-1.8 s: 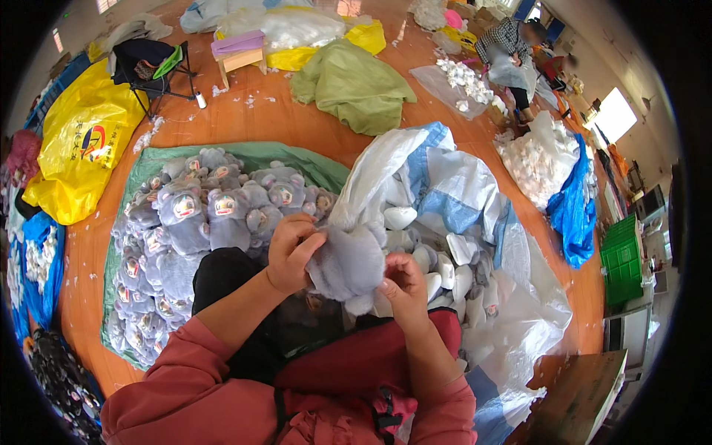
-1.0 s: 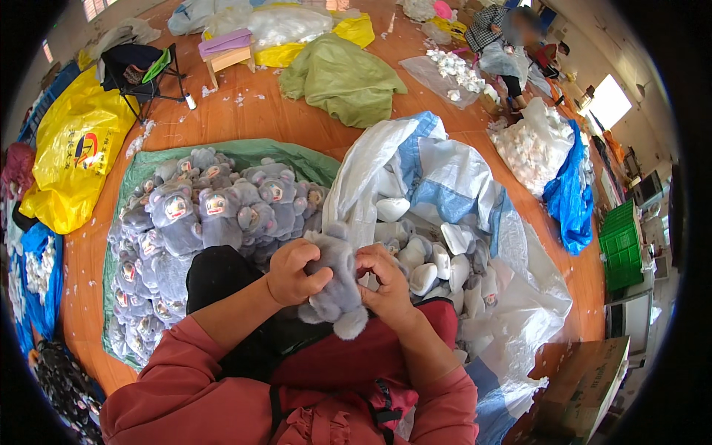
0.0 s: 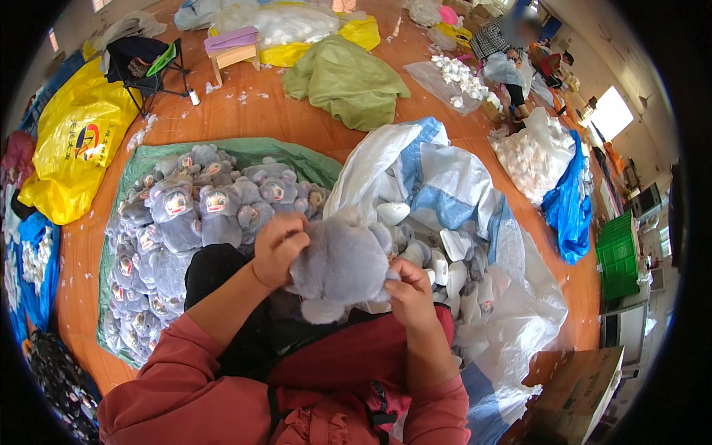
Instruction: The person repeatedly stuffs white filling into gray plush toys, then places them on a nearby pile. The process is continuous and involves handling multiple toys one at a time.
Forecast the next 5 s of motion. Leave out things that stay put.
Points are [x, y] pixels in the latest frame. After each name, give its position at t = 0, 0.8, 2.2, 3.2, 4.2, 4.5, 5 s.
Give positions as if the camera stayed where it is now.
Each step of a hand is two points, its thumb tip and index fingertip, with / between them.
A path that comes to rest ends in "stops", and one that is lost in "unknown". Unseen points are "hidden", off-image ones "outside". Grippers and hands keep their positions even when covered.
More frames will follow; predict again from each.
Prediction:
gray plush doll with pink ears: [339, 265] [361, 292] [329, 255] [343, 273] [348, 277] [346, 274] [340, 272]
left hand: [309, 247]/[305, 238] [333, 267]/[334, 256] [324, 245]/[319, 232] [326, 257]/[338, 252] [332, 270]/[337, 270] [331, 264]/[333, 268] [329, 264]/[337, 261]
right hand: [382, 281]/[386, 284] [404, 255]/[405, 272] [367, 268]/[370, 255] [355, 270]/[362, 253] [365, 274]/[362, 275] [363, 272]/[358, 270] [353, 277]/[353, 269]

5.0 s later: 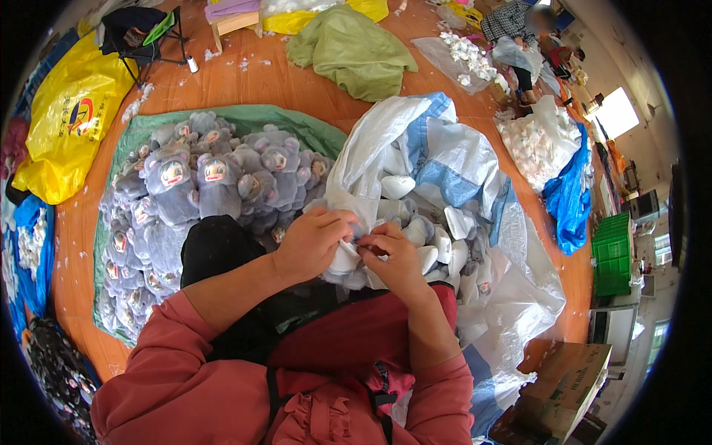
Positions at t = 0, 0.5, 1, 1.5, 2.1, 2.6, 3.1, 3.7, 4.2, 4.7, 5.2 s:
gray plush doll with pink ears: [347, 247] [341, 252] [351, 237] [351, 243] [354, 235] [346, 251] [344, 251] [343, 249] [347, 248] [339, 259] [332, 269]
left hand: [337, 238]/[345, 236] [331, 232]/[341, 229] [325, 230]/[329, 225] [335, 239]/[340, 230] [349, 254]/[341, 240] [337, 234]/[338, 225] [336, 239]/[339, 229] [336, 237]/[341, 231] [329, 234]/[340, 216] [330, 242]/[329, 237] [322, 251]/[319, 246]
right hand: [361, 253]/[360, 243] [356, 254]/[360, 249] [367, 255]/[375, 252] [373, 246]/[379, 246] [377, 244]/[382, 241] [367, 252]/[372, 244] [359, 251]/[366, 241] [358, 251]/[370, 240] [362, 246]/[369, 234] [352, 247]/[356, 238] [343, 251]/[344, 242]

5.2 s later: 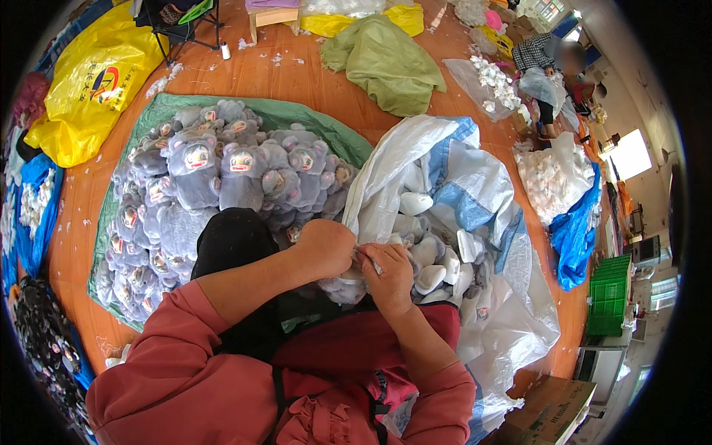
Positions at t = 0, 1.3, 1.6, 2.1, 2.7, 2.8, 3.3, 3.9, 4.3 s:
gray plush doll with pink ears: [347, 276] [365, 247] [360, 267] [370, 251] [379, 244] [380, 247] [338, 175] [231, 182] [225, 179]
left hand: [340, 257]/[337, 252] [346, 234]/[353, 224] [353, 249]/[359, 233] [356, 234]/[364, 218] [374, 245]/[377, 223] [368, 246]/[374, 227] [320, 177]/[323, 145] [240, 203]/[231, 163] [305, 185]/[288, 128]
right hand: [362, 260]/[364, 251] [393, 271]/[401, 233] [375, 282]/[382, 250] [392, 264]/[394, 252] [393, 249]/[412, 226] [389, 254]/[401, 228] [408, 240]/[413, 224] [385, 251]/[383, 241] [363, 247]/[364, 236]

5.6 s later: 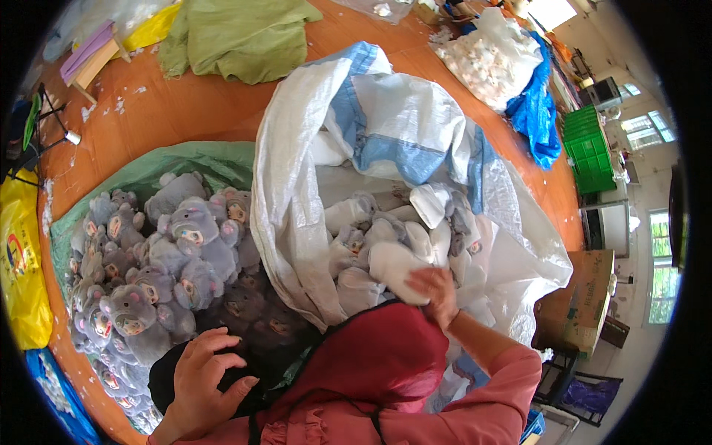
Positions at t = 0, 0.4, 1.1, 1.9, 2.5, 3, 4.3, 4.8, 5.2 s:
white inside-out plush toy: [328, 149] [328, 149] [328, 149] [325, 162] [338, 184] [308, 221] [306, 310] [333, 318] [335, 318]
left hand: [254, 380]/[241, 360] [251, 382]/[242, 380] [245, 363]/[247, 340] [256, 353]/[256, 329] [259, 371]/[257, 351] [204, 331]/[200, 308] [284, 327]/[297, 302] [325, 338]/[303, 307] [319, 346]/[294, 314]
right hand: [418, 295]/[408, 279] [410, 327]/[406, 323] [332, 193]/[333, 180] [327, 163]/[349, 156] [342, 181]/[354, 174] [346, 230]/[358, 202] [316, 314]/[317, 282] [327, 301]/[320, 292] [320, 299]/[304, 287]

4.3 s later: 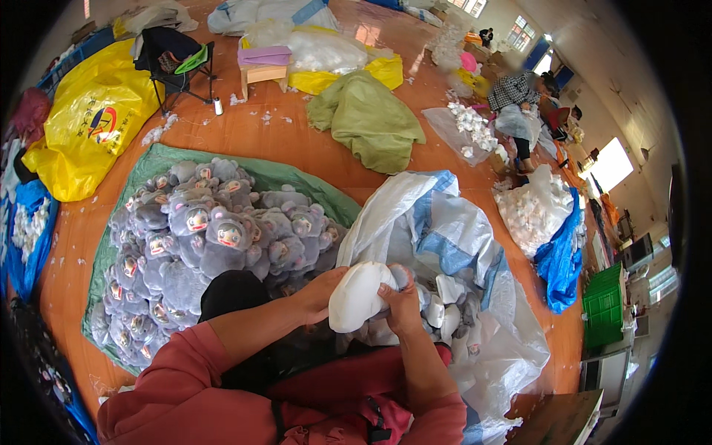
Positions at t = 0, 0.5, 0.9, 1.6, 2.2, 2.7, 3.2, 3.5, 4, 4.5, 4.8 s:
white inside-out plush toy: [362, 295] [372, 316] [376, 319] [350, 315] [347, 330] [360, 331] [352, 326] [353, 315] [353, 319] [351, 321] [355, 326]
left hand: [362, 276]/[369, 275] [375, 303]/[364, 288] [368, 307]/[359, 287] [354, 298]/[362, 286] [363, 307]/[365, 301] [367, 342]/[374, 312] [357, 307]/[355, 297] [355, 294]/[351, 283] [355, 299]/[354, 292] [360, 305]/[362, 294] [364, 310]/[372, 306]
right hand: [376, 287]/[385, 270] [382, 289]/[379, 284] [372, 294]/[367, 281] [366, 313]/[355, 293] [351, 312]/[352, 305] [363, 305]/[361, 303] [358, 310]/[357, 299] [373, 318]/[363, 290] [357, 318]/[353, 287] [347, 316]/[349, 294] [352, 309]/[353, 291]

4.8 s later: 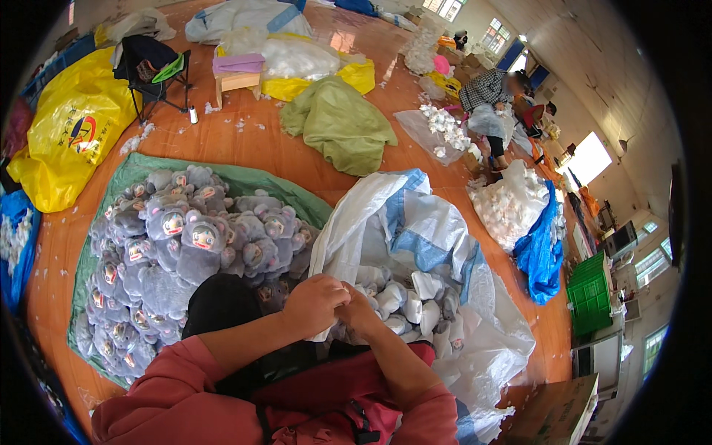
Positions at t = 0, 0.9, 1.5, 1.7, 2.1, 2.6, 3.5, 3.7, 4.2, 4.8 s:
white inside-out plush toy: [326, 319] [357, 302] [362, 294] [356, 285] [349, 296] [346, 302] [352, 295] [349, 295] [347, 297] [337, 300]
left hand: [337, 306]/[344, 301] [351, 327]/[359, 278] [358, 298]/[369, 277] [349, 285]/[360, 265] [344, 296]/[360, 281] [341, 301]/[357, 290] [347, 307]/[362, 285] [346, 301]/[357, 282] [344, 295]/[355, 282] [332, 307]/[334, 288]
right hand: [326, 307]/[326, 289] [357, 298]/[369, 280] [362, 293]/[374, 271] [358, 303]/[369, 267] [339, 318]/[359, 277] [331, 320]/[351, 284] [339, 303]/[352, 284] [337, 307]/[352, 285] [332, 305]/[350, 292] [330, 311]/[342, 298]

